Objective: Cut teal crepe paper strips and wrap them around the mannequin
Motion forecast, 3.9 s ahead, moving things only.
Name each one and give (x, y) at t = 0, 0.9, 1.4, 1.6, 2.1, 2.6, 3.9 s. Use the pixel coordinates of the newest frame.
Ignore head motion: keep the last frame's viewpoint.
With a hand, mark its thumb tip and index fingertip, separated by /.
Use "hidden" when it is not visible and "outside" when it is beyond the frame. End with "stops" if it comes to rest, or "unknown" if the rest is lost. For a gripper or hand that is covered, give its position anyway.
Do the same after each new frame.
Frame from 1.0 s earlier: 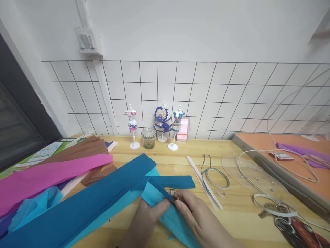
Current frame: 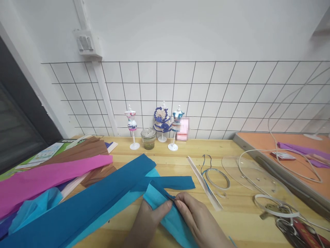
left hand: (172, 200)/(171, 191) (166, 192)/(164, 187) (167, 195)/(162, 187) (167, 195)/(162, 188) (168, 195)/(163, 186) (169, 200)/(166, 187) (166, 193)/(164, 196)
right hand: (177, 200)/(176, 212) (179, 202)/(181, 216) (178, 204)/(177, 215) (178, 205)/(175, 209) (180, 204)/(175, 209) (182, 208)/(182, 211) (183, 199)/(183, 214)

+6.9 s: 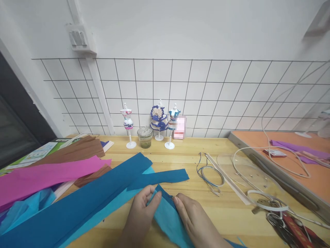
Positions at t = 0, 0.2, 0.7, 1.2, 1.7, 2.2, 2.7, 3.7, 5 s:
turquoise crepe paper strip with dark teal edge: (169, 218) (169, 218) (169, 218) (170, 219) (171, 220) (173, 221) (173, 223) (180, 226) (172, 229)
yellow-green thread snips: hidden hidden hidden hidden hidden (171, 197) (171, 197) (217, 180) (219, 178)
left hand: (165, 190)/(160, 202) (166, 190)/(165, 200) (166, 191)/(167, 200) (167, 194)/(169, 200) (171, 197)/(172, 204) (174, 200)/(173, 207) (174, 200)/(173, 209) (162, 194)/(157, 185) (153, 191)/(151, 184)
right hand: (175, 195)/(178, 214) (174, 197)/(178, 215) (175, 196)/(177, 215) (176, 196)/(177, 214) (174, 198)/(176, 213) (174, 198)/(177, 214) (173, 198)/(177, 216) (218, 183)/(216, 183) (158, 209)/(174, 209)

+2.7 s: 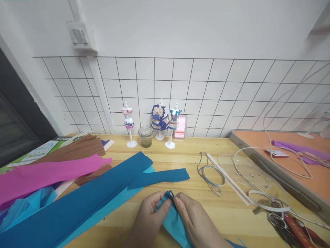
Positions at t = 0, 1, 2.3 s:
turquoise crepe paper strip with dark teal edge: (174, 222) (181, 225) (173, 228)
yellow-green thread snips: (172, 196) (218, 180) (221, 177)
left hand: (175, 199)/(174, 208) (163, 193)/(158, 184) (154, 190)/(152, 183)
right hand: (174, 198)/(178, 215) (219, 183)/(217, 183) (159, 208)/(176, 209)

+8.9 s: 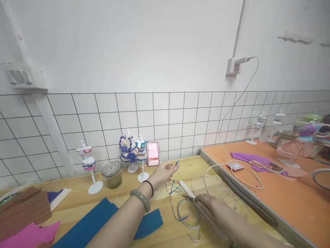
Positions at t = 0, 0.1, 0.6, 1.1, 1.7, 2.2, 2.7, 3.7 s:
yellow-green thread snips: (196, 200) (197, 205) (182, 211) (179, 172) (175, 171) (162, 176) (172, 156) (174, 147)
thin teal paper trimmings: (175, 193) (174, 192) (173, 188) (170, 185) (169, 184) (160, 188) (171, 178) (172, 175)
left hand: (175, 166)/(175, 166) (175, 168)/(174, 165) (171, 178)/(170, 178) (169, 178)/(169, 177) (155, 176)/(156, 175) (154, 175)/(155, 173) (129, 191)/(130, 191) (108, 222)/(107, 221)
right hand: (200, 201)/(199, 210) (202, 209)/(196, 209) (184, 219)/(189, 223) (172, 175)/(173, 176) (171, 171)/(171, 172) (158, 178)/(158, 180) (170, 161)/(171, 159) (173, 151)/(175, 150)

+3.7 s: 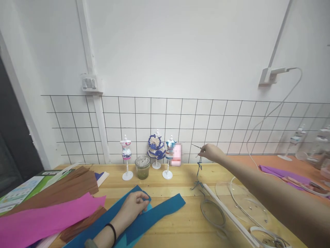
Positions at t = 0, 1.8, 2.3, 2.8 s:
yellow-green thread snips: (202, 149) (214, 224) stops
wide dark teal crepe paper sheet: (104, 220) (88, 243) (92, 241) (95, 241)
thin teal paper trimmings: (199, 175) (191, 185) stops
left hand: (151, 201)/(148, 201) outside outside outside

